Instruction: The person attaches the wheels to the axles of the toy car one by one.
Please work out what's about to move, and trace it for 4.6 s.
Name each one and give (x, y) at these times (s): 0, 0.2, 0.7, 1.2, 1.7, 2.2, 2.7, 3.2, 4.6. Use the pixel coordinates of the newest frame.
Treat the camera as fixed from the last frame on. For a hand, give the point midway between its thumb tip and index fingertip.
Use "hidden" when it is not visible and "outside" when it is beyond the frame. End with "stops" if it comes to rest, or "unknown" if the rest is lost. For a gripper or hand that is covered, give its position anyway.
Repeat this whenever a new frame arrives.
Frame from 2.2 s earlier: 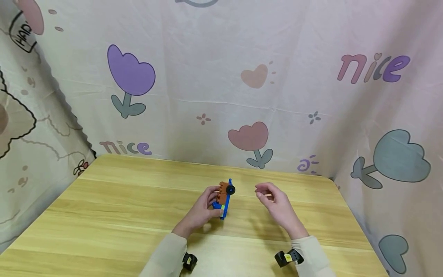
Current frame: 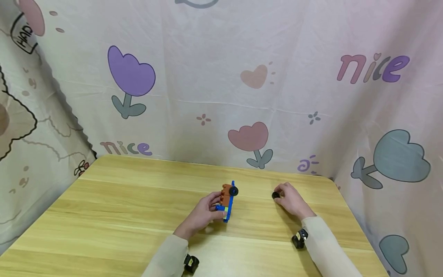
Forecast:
black toy wheel: (276, 195) (275, 196) (274, 197) (275, 197) (271, 198) (271, 200) (267, 202) (263, 208) (247, 214)
right hand: (272, 197) (272, 197) (271, 199) (272, 199) (268, 200) (268, 202) (263, 206) (259, 211) (241, 218)

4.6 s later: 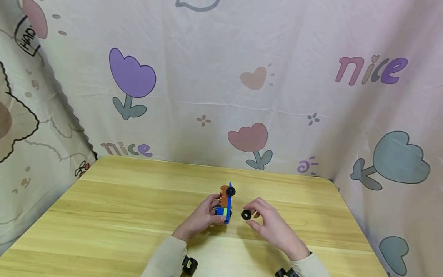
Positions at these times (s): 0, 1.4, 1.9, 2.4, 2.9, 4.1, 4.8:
black toy wheel: (246, 215) (232, 216) stops
right hand: (241, 218) (226, 221) (226, 220) stops

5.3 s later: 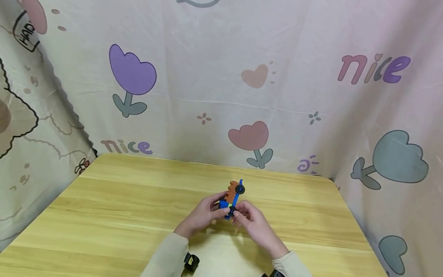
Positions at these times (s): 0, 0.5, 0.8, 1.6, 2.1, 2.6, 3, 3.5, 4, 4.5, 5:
blue and orange toy truck: (232, 199) (232, 200) (233, 202) (234, 206) (233, 210) (231, 211) (232, 207) (232, 198) (230, 189) (229, 180) (230, 183)
black toy wheel: (231, 211) (231, 213) (230, 215) (227, 219) (223, 220) (218, 217) (220, 214) (220, 205) (219, 195) (220, 186) (220, 188)
left hand: (224, 202) (224, 203) (224, 204) (224, 207) (223, 207) (221, 205) (218, 202) (213, 196) (212, 187) (212, 180) (213, 182)
right hand: (228, 214) (230, 214) (237, 207) (246, 197) (240, 204) (238, 212) (240, 208) (239, 200) (237, 190) (236, 180) (235, 183)

